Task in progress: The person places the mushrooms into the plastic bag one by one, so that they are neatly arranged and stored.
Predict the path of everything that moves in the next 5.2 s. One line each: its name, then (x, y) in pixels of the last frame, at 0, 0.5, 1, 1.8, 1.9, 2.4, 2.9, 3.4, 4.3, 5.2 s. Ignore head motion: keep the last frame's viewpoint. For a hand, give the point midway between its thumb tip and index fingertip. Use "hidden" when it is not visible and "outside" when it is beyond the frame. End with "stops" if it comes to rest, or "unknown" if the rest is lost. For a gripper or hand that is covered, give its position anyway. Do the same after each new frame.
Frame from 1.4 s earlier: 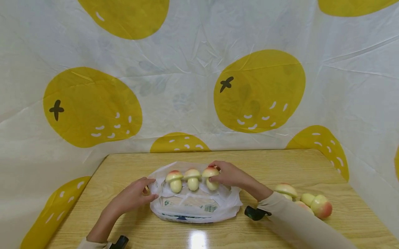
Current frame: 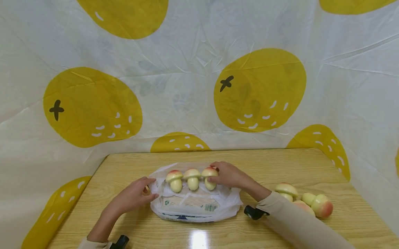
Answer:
red-capped toy mushroom: (267, 203) (267, 203) (267, 203) (267, 203) (267, 203) (267, 203) (267, 202) (262, 202) (257, 199) (255, 195)
right hand: (213, 174) (222, 169) (240, 172) (259, 188) (261, 189) (266, 197) (265, 198) (265, 200) (259, 198) (256, 192)

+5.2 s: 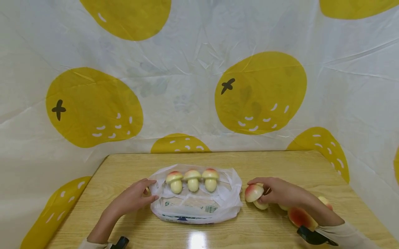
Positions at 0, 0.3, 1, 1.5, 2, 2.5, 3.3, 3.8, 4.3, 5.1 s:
red-capped toy mushroom: (256, 196) (253, 187) (243, 173) (231, 167) (225, 174) (227, 176) stops
right hand: (256, 194) (254, 186) (246, 171) (233, 165) (228, 171) (230, 175) (231, 177) (232, 175) (233, 174) (253, 173)

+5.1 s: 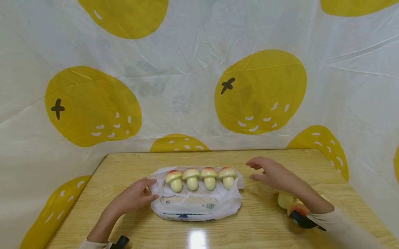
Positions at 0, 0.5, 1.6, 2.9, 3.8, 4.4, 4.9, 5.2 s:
red-capped toy mushroom: (286, 199) (286, 199) (286, 199) (279, 190) (276, 188) (272, 178) (260, 174) (253, 172)
right hand: (253, 173) (268, 181) (289, 190) (279, 187) (275, 187) (270, 176) (260, 172) (252, 170)

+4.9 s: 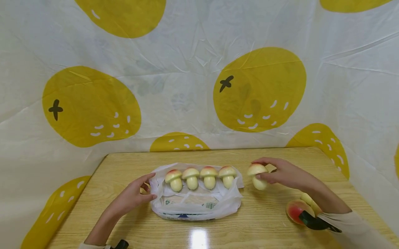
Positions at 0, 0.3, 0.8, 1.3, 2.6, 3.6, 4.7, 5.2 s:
red-capped toy mushroom: (258, 176) (251, 174) (239, 173) (226, 175) (197, 181) (181, 191) (171, 198) (172, 199)
right hand: (259, 171) (252, 169) (240, 169) (228, 171) (199, 178) (182, 189) (173, 196) (178, 195)

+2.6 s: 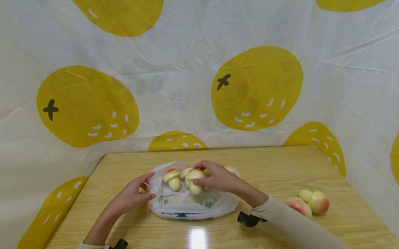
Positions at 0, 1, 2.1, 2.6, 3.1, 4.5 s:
red-capped toy mushroom: (195, 181) (179, 190) (169, 197) stops
right hand: (197, 177) (180, 188) (171, 196) (176, 194) (195, 193) (254, 202)

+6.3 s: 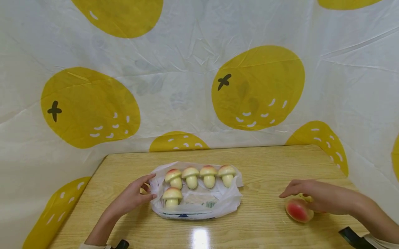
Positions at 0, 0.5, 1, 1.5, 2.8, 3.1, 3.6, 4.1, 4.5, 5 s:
red-capped toy mushroom: (299, 210) (298, 209) (289, 208) (282, 206) (271, 198) (264, 193) (248, 185) (233, 181) (224, 178) (212, 179)
right hand: (299, 205) (303, 204) (291, 205) (281, 204) (270, 194) (264, 188) (251, 182) (235, 179) (224, 177) (212, 177)

